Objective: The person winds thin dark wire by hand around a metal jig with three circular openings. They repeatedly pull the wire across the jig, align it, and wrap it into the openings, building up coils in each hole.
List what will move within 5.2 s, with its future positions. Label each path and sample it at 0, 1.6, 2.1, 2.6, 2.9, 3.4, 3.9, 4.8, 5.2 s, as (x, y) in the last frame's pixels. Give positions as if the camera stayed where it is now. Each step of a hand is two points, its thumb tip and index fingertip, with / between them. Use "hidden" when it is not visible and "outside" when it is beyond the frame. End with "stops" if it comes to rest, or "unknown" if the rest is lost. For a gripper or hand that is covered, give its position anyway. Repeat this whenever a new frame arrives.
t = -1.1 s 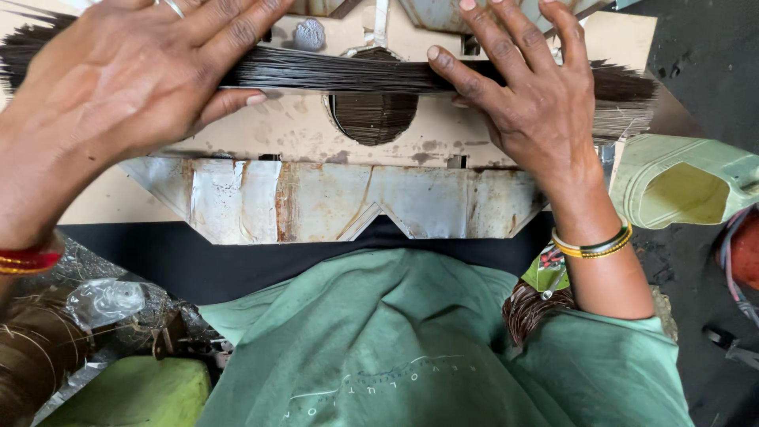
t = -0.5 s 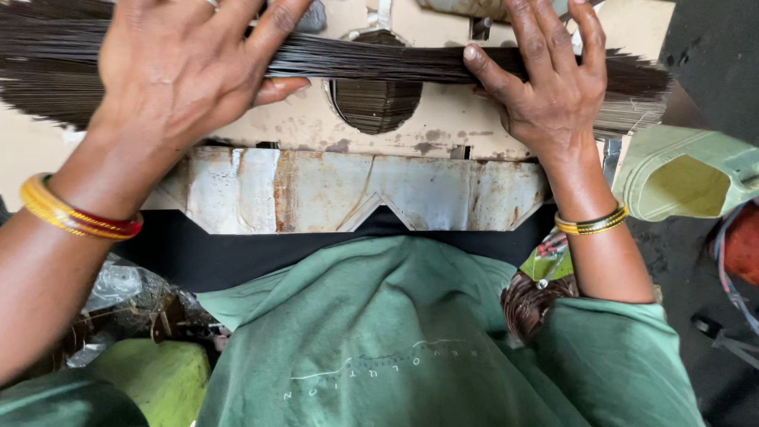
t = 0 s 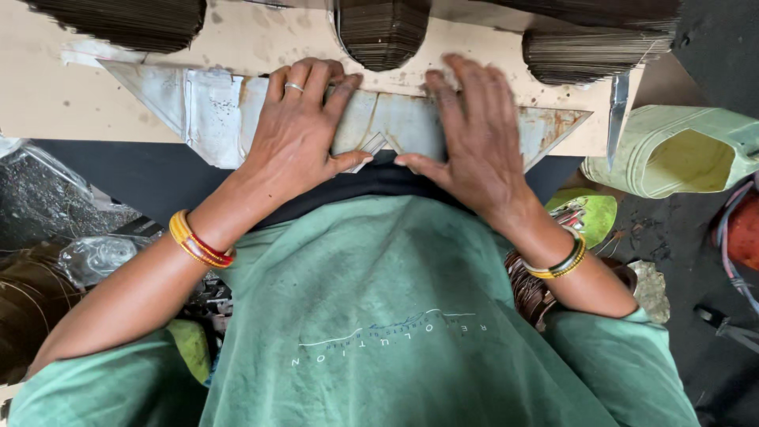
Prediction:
thin grey metal lamination strips: (374, 115) (463, 29) (490, 48) (402, 71) (382, 70) (387, 111) (452, 50) (433, 55) (384, 80)
left hand: (367, 160)/(355, 76) (373, 19)/(386, 9) (387, 51)/(396, 41) (281, 135)/(265, 121) (230, 162)/(213, 159) (225, 161)/(202, 153) (337, 108)/(332, 82) (326, 119)/(314, 96) (262, 155)/(242, 154)
right hand: (397, 161)/(435, 71) (698, 95)/(701, 96) (700, 73)/(715, 65) (602, 74)/(667, 49) (565, 74)/(614, 48) (536, 70)/(586, 42) (661, 61)/(709, 48) (602, 75)/(652, 45) (553, 73)/(593, 52)

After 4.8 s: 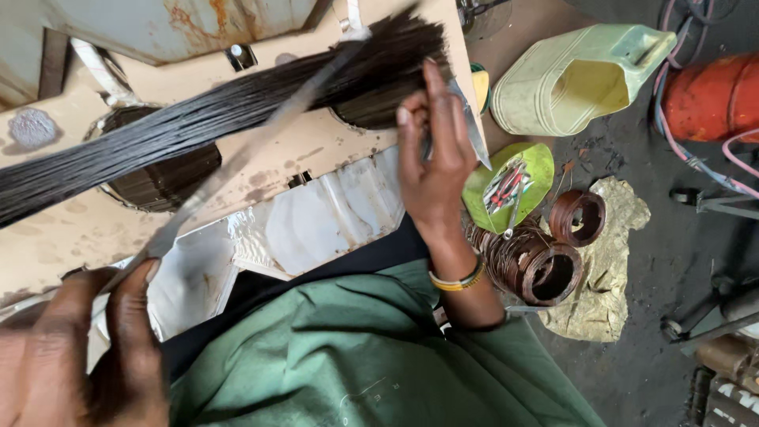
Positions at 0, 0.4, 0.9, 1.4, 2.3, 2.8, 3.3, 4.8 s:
thin grey metal lamination strips: (231, 168) (229, 179) (282, 234) (259, 178) (265, 172) (251, 162) (230, 144) (233, 142)
left hand: (133, 306)/(102, 296) (119, 334)/(100, 341) (157, 357)/(142, 347) (177, 281)/(155, 256) (173, 235)/(180, 197) (161, 257)/(156, 219) (154, 196)/(155, 162) (168, 165)/(167, 134)
right hand: (411, 107)/(435, 68) (364, 126)/(385, 97) (356, 146)/(399, 94) (381, 135)/(411, 85) (476, 87)/(495, 47) (495, 21)/(489, 24) (488, 24)/(496, 21) (511, 23)/(510, 32)

